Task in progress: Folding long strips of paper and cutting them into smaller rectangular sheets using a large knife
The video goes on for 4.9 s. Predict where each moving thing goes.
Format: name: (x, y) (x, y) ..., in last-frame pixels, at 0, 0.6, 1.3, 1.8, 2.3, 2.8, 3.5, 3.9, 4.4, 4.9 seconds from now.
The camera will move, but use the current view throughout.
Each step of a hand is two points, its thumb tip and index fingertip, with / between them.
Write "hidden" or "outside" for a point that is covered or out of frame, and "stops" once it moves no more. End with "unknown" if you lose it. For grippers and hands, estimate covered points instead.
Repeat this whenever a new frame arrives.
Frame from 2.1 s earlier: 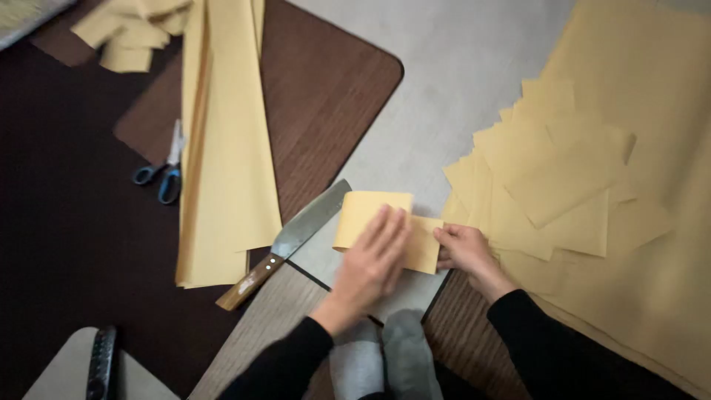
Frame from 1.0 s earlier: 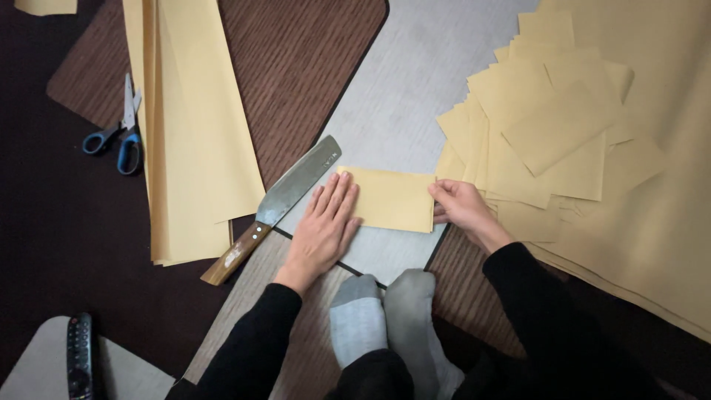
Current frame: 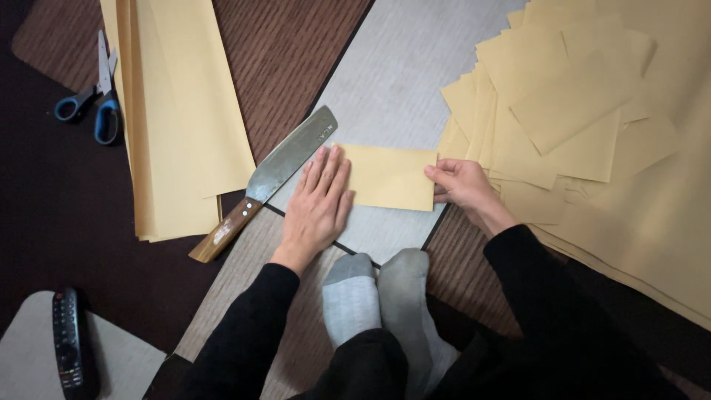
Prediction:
small folded yellow paper: (384, 178) (385, 178) (407, 191) (406, 188) (405, 189) (404, 189) (402, 189) (406, 194) (434, 219) (485, 204)
left hand: (355, 192)/(350, 160) (355, 193)/(350, 161) (375, 201)/(374, 169) (374, 201)/(372, 168) (368, 229)/(369, 196) (357, 242)/(362, 214) (358, 241)/(359, 216) (359, 191)/(352, 166) (398, 187)/(395, 187) (258, 224)/(236, 196)
right hand: (425, 169)/(425, 172) (425, 169)/(424, 173) (448, 189)/(455, 192) (374, 187)/(359, 167) (368, 186)/(357, 158) (363, 201)/(353, 184) (374, 166)/(367, 142) (391, 193)/(404, 158) (424, 231)/(441, 234) (487, 210)/(473, 212)

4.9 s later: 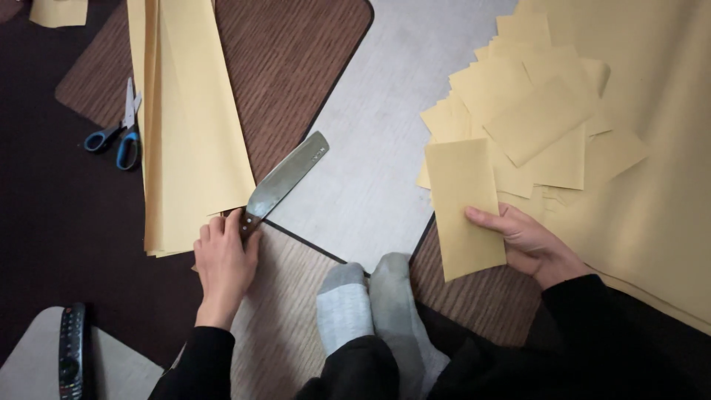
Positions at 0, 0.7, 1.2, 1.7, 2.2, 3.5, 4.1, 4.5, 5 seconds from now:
large knife with wooden handle: (264, 200) (348, 201) (354, 204) (360, 205) (387, 203) (371, 206) (393, 205) (365, 207) (395, 206)
small folded yellow paper: (465, 209) (496, 211) (494, 210) (477, 216) (448, 227) (466, 227) (452, 233) (486, 230) (453, 238)
left hand: (258, 238)/(238, 211) (321, 236)/(310, 213) (320, 239)/(312, 216) (330, 237)/(321, 213) (364, 227)/(355, 210) (345, 231)/(337, 209) (369, 231)/(363, 208) (341, 230)/(331, 212) (371, 231)/(366, 208)
right hand: (467, 214)/(456, 218) (499, 213)/(487, 213) (499, 212)/(486, 213) (476, 215)/(473, 221) (446, 230)/(448, 233) (467, 234)/(472, 238) (447, 238)/(455, 242) (489, 238)/(479, 232) (446, 245)/(453, 244)

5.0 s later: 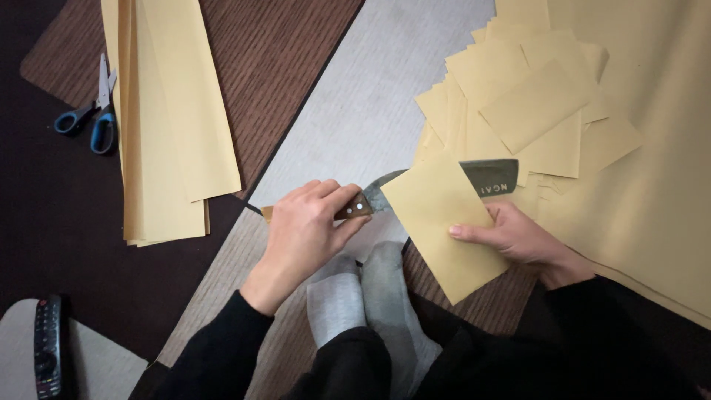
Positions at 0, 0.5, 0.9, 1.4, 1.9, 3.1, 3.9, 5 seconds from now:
large knife with wooden handle: (389, 193) (369, 195) (395, 196) (375, 197) (384, 197) (300, 160) stops
small folded yellow paper: (449, 227) (485, 227) (452, 234) (478, 235) (455, 244) (551, 119) stops
long yellow paper strip: (187, 69) (187, 69) (187, 69) (187, 69) (187, 69) (187, 69) (169, 43) (382, 122)
left hand: (364, 219)/(358, 196) (341, 220)/(334, 198) (369, 219)/(364, 197) (354, 217)/(344, 198) (355, 222)/(351, 196) (264, 158)/(253, 131) (241, 184)/(222, 137) (384, 157)/(385, 186)
right hand: (440, 233)/(447, 232) (478, 232)/(483, 235) (450, 242)/(455, 239) (481, 241)/(471, 238) (451, 254)/(462, 256) (589, 137)/(611, 125) (414, 169)/(408, 160) (512, 167)/(505, 162)

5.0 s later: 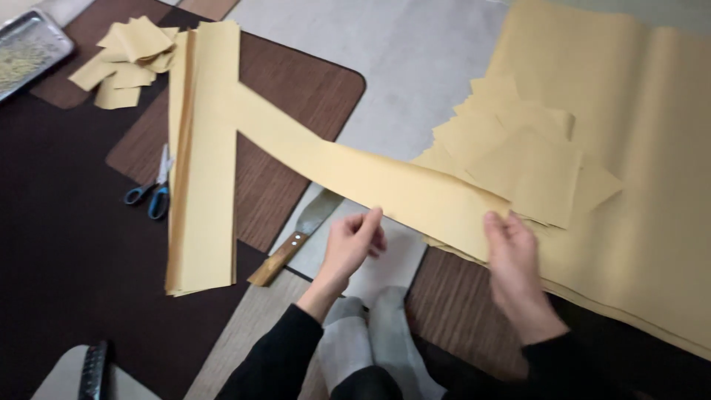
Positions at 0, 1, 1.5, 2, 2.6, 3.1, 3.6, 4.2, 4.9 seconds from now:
long yellow paper strip: (367, 180) (318, 212) (356, 206) (361, 224) (364, 230) (364, 230) (363, 228) (365, 230) (433, 236)
left hand: (380, 210)/(384, 235) (198, 170)/(187, 157) (382, 238)/(403, 198) (415, 273)/(421, 237) (419, 271)/(421, 241) (420, 271)/(422, 241) (421, 271)/(422, 241) (421, 273)/(423, 242) (400, 257)/(401, 226)
right hand: (496, 214)/(491, 211) (531, 258)/(525, 255) (446, 231)/(443, 238) (441, 238)/(437, 242) (450, 237)/(449, 245) (448, 237)/(447, 244) (449, 237)/(448, 244) (452, 238)/(454, 244) (530, 256)/(530, 265)

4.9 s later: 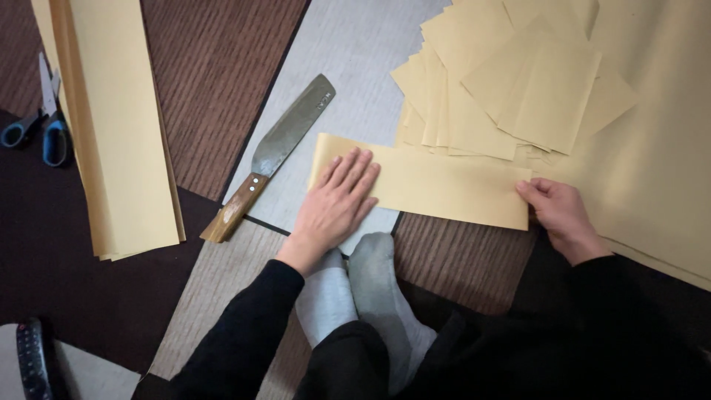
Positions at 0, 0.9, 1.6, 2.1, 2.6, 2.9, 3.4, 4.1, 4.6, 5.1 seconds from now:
long yellow paper strip: (422, 183) (434, 188) (432, 189) (433, 191) (431, 191) (431, 189) (429, 189) (431, 190) (428, 188) (420, 203)
left hand: (379, 201)/(379, 163) (339, 193)/(345, 160) (334, 195)/(342, 162) (336, 195)/(344, 163) (328, 225)/(339, 193) (327, 239)/(338, 208) (328, 236)/(336, 207) (331, 239)/(335, 207) (330, 232)/(333, 205) (323, 194)/(318, 164)
right hand: (517, 186)/(517, 195) (529, 188)/(527, 195) (530, 175)/(540, 165) (353, 184)/(340, 156) (355, 182)/(341, 153) (356, 182)/(343, 152) (340, 199)/(327, 180) (337, 168)/(331, 149) (363, 176)/(367, 134) (384, 192)/(407, 182)

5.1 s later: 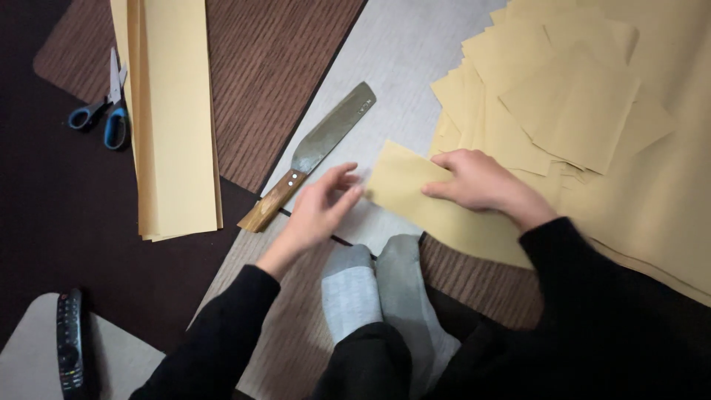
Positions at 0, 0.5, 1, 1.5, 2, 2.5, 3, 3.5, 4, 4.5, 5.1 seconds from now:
large knife with wooden handle: (311, 152) (311, 152) (311, 152) (309, 153) (356, 170) (365, 177) (371, 180) (408, 174) (392, 175) (405, 177) (378, 178)
long yellow paper strip: (455, 208) (490, 242) (493, 252) (515, 232) (534, 218) (538, 217) (530, 217) (496, 223) (498, 222) (498, 227) (515, 223)
left hand: (361, 192)/(357, 164) (416, 182)/(412, 192) (401, 192)/(396, 202) (295, 191)/(275, 153) (338, 204)/(316, 188) (345, 210)/(326, 192) (348, 212)/(330, 192) (385, 203)/(368, 184) (372, 206)/(355, 183) (383, 207)/(365, 184) (355, 206)/(337, 184)
right hand: (421, 194)/(443, 187) (464, 235)/(494, 245) (464, 233)/(479, 245) (501, 202)/(493, 215) (536, 187)/(516, 193) (540, 186)/(518, 194) (528, 189)/(520, 204) (488, 197)/(487, 210) (496, 200)/(497, 214) (492, 201)/(492, 215) (508, 201)/(508, 212)

